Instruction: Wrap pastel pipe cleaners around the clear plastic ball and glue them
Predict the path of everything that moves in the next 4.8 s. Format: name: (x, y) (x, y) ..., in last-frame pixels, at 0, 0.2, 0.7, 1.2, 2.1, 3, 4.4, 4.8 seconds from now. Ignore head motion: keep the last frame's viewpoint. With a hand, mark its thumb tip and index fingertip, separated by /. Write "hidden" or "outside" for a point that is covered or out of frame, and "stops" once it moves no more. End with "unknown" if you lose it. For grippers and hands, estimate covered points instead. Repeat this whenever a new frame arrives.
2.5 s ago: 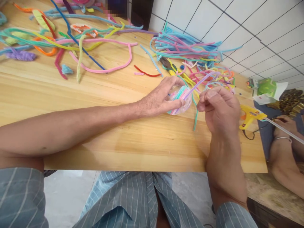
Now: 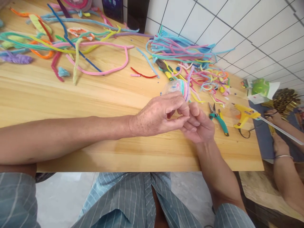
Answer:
left hand: (189, 118)/(182, 119) (187, 114)/(182, 116) (183, 113)/(181, 115) (185, 110)/(180, 112) (184, 111)/(183, 114) (184, 110)/(184, 115) (192, 110)/(172, 119) (182, 101)/(171, 103)
right hand: (200, 111)/(195, 118) (201, 109)/(194, 112) (191, 112)/(190, 118) (199, 110)/(195, 112) (204, 112)/(198, 115) (189, 107)/(189, 110) (179, 113)/(179, 116) (192, 108)/(195, 106)

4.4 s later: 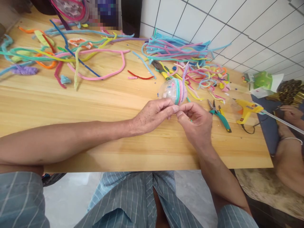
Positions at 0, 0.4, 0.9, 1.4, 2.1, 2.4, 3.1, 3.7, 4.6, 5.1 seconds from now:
clear plastic ball with pastel stripes: (174, 91) (174, 91) (176, 92) (175, 95) (175, 98) (176, 100) (175, 106) (174, 105) stops
lavender pipe cleaner: (184, 79) (184, 79) (184, 80) (193, 76) (192, 84) (192, 88) (194, 96) (194, 96) (192, 97) (189, 97)
left hand: (186, 107)/(169, 118) (177, 98)/(167, 102) (177, 106)/(175, 80) (177, 110)/(173, 82) (174, 115)/(180, 86) (175, 117)/(181, 89) (176, 118)/(184, 96) (176, 115)/(182, 97) (176, 112)/(180, 97) (173, 110)/(179, 96)
right hand: (176, 111)/(176, 114) (190, 105)/(192, 103) (170, 108)/(178, 86) (180, 102)/(181, 91) (178, 101)/(181, 90) (180, 101)/(183, 92) (184, 100)/(184, 99) (180, 100)/(183, 101) (181, 100)/(182, 102) (183, 100)/(183, 101)

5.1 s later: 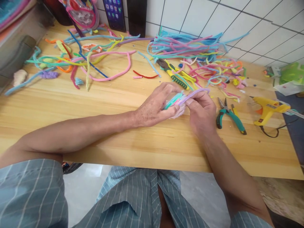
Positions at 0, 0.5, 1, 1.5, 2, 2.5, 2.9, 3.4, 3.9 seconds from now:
lavender pipe cleaner: (192, 94) (197, 93) (195, 93) (194, 93) (197, 92) (201, 94) (201, 94) (202, 95) (204, 94)

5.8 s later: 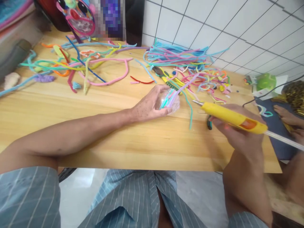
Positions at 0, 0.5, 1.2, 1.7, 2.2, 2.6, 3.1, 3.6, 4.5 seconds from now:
yellow hot glue gun: (233, 118) (202, 118) (197, 118) (197, 119) (199, 117) stops
right hand: (212, 120)/(215, 118) (195, 120)/(192, 116) (190, 120)/(190, 119) (189, 121)/(190, 121) (190, 120)/(192, 122) stops

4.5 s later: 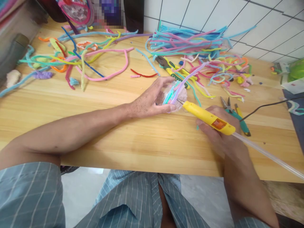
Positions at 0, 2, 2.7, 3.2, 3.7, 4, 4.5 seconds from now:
lavender pipe cleaner: (191, 75) (197, 72) (200, 79) (201, 86) (201, 87) (201, 86) (200, 81)
yellow hot glue gun: (209, 118) (286, 118) (277, 119) stops
right hand: (197, 120)/(200, 123) (257, 122)/(278, 136) (178, 90)/(185, 93) (180, 96)/(185, 95) (181, 94)/(186, 94) (180, 91)/(186, 93) (179, 85)/(184, 87)

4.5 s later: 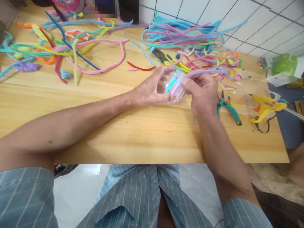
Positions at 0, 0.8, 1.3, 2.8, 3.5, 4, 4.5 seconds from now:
lavender pipe cleaner: (199, 73) (200, 75) (195, 71) (193, 71) (184, 80) (182, 86) (182, 86)
right hand: (179, 76)/(183, 80) (181, 78)/(184, 81) (183, 79)/(186, 83) (208, 69)/(205, 73) (184, 82)/(183, 75) (183, 85)/(184, 84) (179, 87)/(185, 89)

